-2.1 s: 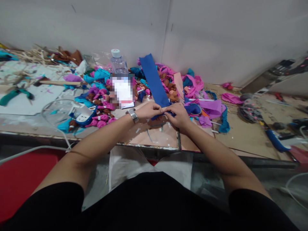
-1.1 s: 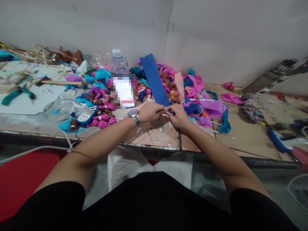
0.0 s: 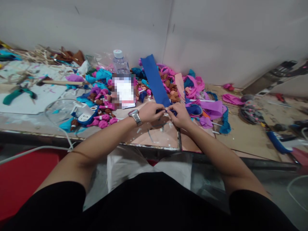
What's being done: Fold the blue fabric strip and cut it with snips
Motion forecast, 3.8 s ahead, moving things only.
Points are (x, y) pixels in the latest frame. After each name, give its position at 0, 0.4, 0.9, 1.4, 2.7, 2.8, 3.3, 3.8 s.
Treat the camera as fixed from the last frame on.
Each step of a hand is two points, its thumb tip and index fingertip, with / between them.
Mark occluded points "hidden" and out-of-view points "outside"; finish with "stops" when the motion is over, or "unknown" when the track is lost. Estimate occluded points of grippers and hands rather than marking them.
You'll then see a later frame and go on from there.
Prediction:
left hand: (165, 112)/(164, 113) (165, 112)/(165, 114) (166, 114)/(164, 116) (169, 115)/(166, 117) (168, 114)/(163, 117) (166, 113)/(163, 117) (165, 111)/(163, 114) (161, 103)/(158, 101)

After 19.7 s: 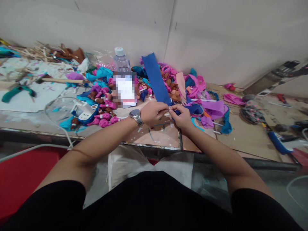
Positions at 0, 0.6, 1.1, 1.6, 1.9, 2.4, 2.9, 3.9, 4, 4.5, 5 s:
left hand: (167, 111)/(167, 113) (170, 112)/(166, 115) (167, 116)/(163, 114) (169, 111)/(161, 108) (169, 110)/(161, 108) (169, 110)/(165, 109) stops

